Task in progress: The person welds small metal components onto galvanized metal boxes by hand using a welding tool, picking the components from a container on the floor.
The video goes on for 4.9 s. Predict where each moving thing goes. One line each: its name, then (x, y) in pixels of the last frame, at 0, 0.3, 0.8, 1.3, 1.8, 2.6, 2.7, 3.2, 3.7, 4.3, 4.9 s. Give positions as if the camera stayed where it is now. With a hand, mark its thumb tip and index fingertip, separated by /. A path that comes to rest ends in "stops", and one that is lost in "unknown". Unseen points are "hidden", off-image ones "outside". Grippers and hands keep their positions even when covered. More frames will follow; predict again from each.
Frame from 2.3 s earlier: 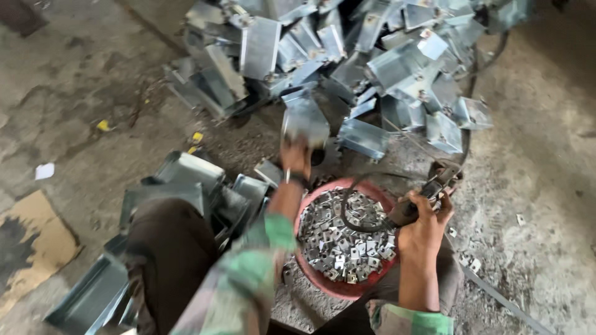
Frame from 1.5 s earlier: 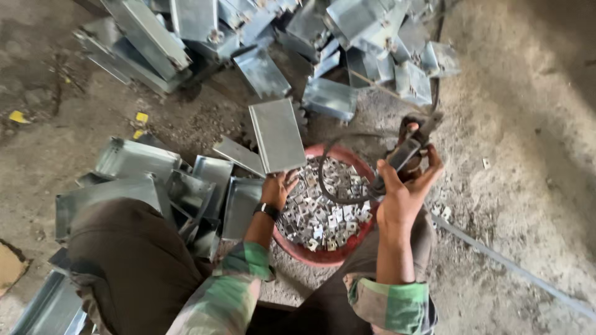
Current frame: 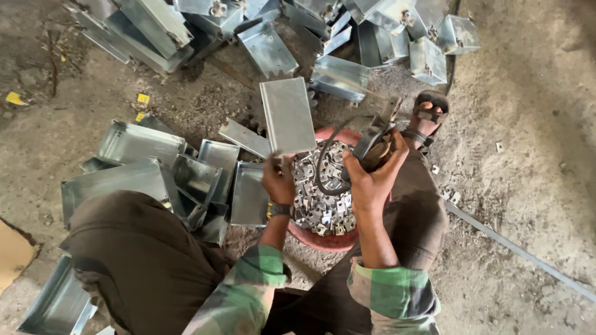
welding electrode holder: (371, 144) (347, 149) (314, 145) (308, 144) (304, 142) (302, 142) (298, 142) (293, 145) (294, 152) stops
small metal tab: (276, 155) (257, 93) (262, 98) (253, 91) (253, 93) hidden hidden hidden (263, 91) hidden hidden
left hand: (285, 160)/(280, 158) (260, 97)/(258, 92) (268, 104)/(257, 101) (253, 98)/(254, 102) (254, 100)/(255, 108) (254, 105)/(253, 106) (255, 106)/(254, 107) (253, 109)/(254, 107) (253, 110)/(253, 105) (202, 83)/(200, 84) (202, 81)/(198, 83)
right hand: (347, 154)/(390, 130) (321, 163)/(367, 139) (289, 164)/(335, 135) (285, 163)/(327, 133) (280, 161)/(324, 129) (279, 163)/(316, 133) (276, 160)/(312, 128) (273, 164)/(310, 129) (278, 172)/(309, 140) (269, 178)/(301, 142) (269, 173)/(303, 140)

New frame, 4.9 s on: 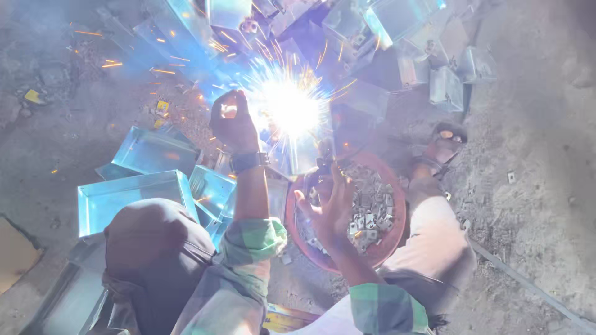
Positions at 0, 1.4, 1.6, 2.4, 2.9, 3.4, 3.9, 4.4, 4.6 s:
welding electrode holder: (321, 175) (541, 245) (530, 237) (434, 195) (372, 181) (340, 167) (334, 164) (325, 163) (325, 164)
galvanized metal box: (308, 137) (317, 151) (312, 150) (311, 137) stops
small metal tab: hidden hidden hidden hidden (282, 102) (286, 118) (283, 110) stops
left hand: (239, 92)/(234, 94) (339, 135)/(306, 109) (318, 123)/(295, 103) (296, 209)/(297, 206) (276, 108)/(276, 102) (289, 122)/(283, 118) (281, 114)/(277, 116) (276, 115)/(274, 116) (272, 115)/(271, 117)
right hand: (297, 193)/(337, 164) (525, 230)/(573, 255) (509, 223)/(560, 245) (399, 189)/(471, 196) (338, 189)/(395, 174) (313, 180)/(363, 159) (307, 181)/(357, 157) (302, 181)/(345, 152) (303, 181)/(346, 149)

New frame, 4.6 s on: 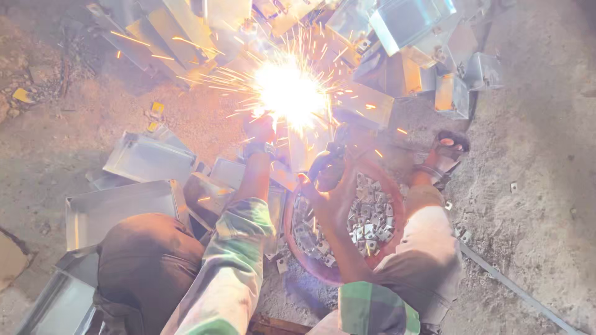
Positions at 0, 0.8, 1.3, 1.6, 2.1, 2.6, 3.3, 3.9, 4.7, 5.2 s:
welding electrode holder: (325, 163) (323, 168) (320, 173) (320, 174) (318, 173) (406, 185) (506, 243) (506, 242) (489, 223) (489, 218)
galvanized metal box: (309, 136) (309, 136) (309, 136) (309, 136) (309, 136) (309, 136) (297, 139) (463, 45) stops
galvanized metal box: (280, 175) (280, 175) (280, 175) (280, 175) (280, 175) (280, 175) (280, 175) (280, 175) (277, 177) (254, 163)
left hand: (272, 113)/(271, 115) (278, 105)/(276, 107) (247, 101)/(241, 100) (245, 103)/(238, 100) (245, 108)/(239, 105) (270, 145)/(270, 148) (281, 141)/(283, 149) (297, 127)/(282, 117) (303, 180)/(257, 173) (235, 160)/(223, 159)
right hand: (302, 179)/(346, 149) (297, 180)/(346, 156) (294, 188)/(340, 161) (293, 190)/(338, 166) (291, 188)/(337, 161) (372, 176)/(432, 184) (492, 229)/(523, 249) (491, 232)/(522, 248) (478, 213)/(511, 224) (477, 211)/(511, 221)

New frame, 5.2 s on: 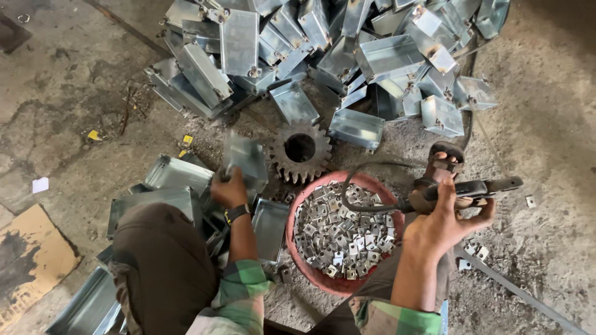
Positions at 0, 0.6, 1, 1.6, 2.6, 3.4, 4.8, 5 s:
welding electrode holder: (463, 192) (462, 192) (452, 187) (398, 171) (310, 169) (305, 168) (306, 172) (305, 174)
galvanized metal box: (245, 162) (289, 152) (300, 156) stops
left hand: (235, 167)/(226, 168) (317, 189)/(312, 175) (290, 171)/(295, 176) (310, 228)/(302, 218) (280, 148)/(279, 149) (274, 149)/(275, 151) (278, 149)/(279, 151) (280, 148)/(278, 149)
right hand: (448, 185)/(486, 193) (445, 184)/(483, 192) (434, 181)/(474, 187) (370, 172)/(417, 164) (290, 189)/(328, 161) (286, 189)/(322, 160) (289, 194)/(323, 164) (289, 195)/(321, 164)

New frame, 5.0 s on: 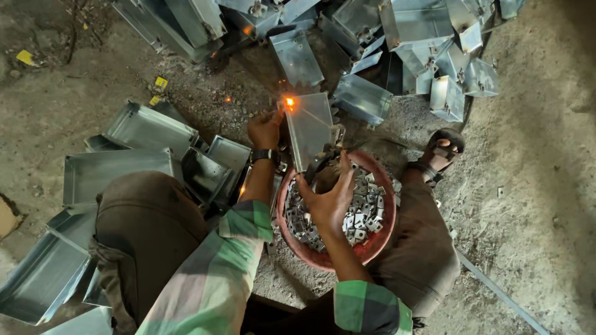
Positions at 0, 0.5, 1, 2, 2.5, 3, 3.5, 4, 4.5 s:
welding electrode holder: (323, 158) (322, 158) (318, 163) (319, 155) (320, 151) (322, 155) (323, 149) (474, 189) (514, 209)
small metal tab: (284, 103) (285, 104) hidden hidden (283, 107) (284, 106) (285, 104) (285, 103) (319, 160)
left hand: (280, 113)/(277, 113) (281, 111)/(277, 114) (241, 96)/(234, 95) (235, 100)/(232, 101) (237, 103)/(233, 100) (238, 103)/(232, 100) (242, 97)/(236, 94) (333, 164)/(341, 164) (337, 137)/(324, 103)
right hand: (300, 178)/(344, 151) (300, 179)/(342, 151) (297, 182)/(338, 152) (295, 179)/(341, 151) (296, 169)/(341, 143) (299, 167)/(337, 138) (300, 166)/(341, 139) (467, 172)/(502, 189) (516, 201)/(533, 216)

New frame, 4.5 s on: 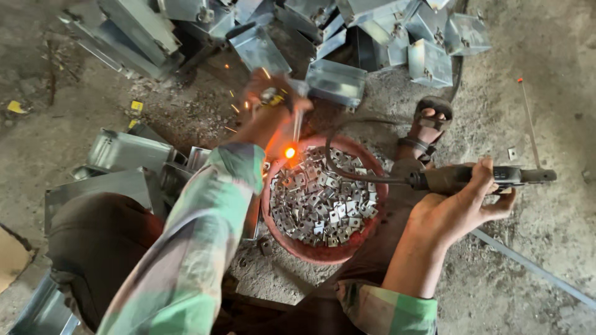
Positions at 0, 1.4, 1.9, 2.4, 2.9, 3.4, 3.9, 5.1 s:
welding electrode holder: (484, 178) (412, 158) (332, 148) (295, 136) (287, 137) (284, 138) (280, 142) (277, 149)
small metal tab: (294, 156) (313, 147) (313, 147) hidden hidden hidden hidden hidden
small metal tab: hidden (258, 173) (245, 100) (258, 107) (251, 103) (250, 102) hidden (249, 98)
left hand: (307, 131)/(290, 99) (261, 173)/(254, 174) (244, 104)/(244, 106) (258, 112)/(255, 119) (251, 109)/(252, 113) (248, 107)/(246, 113) (248, 107)/(243, 107) (228, 100)/(224, 102)
right hand: (482, 169)/(508, 182) (388, 157)/(433, 150) (311, 155)/(357, 137) (266, 158)/(311, 128) (261, 159)/(305, 128) (259, 159)/(302, 126) (257, 161)/(298, 126) (254, 169)/(294, 135)

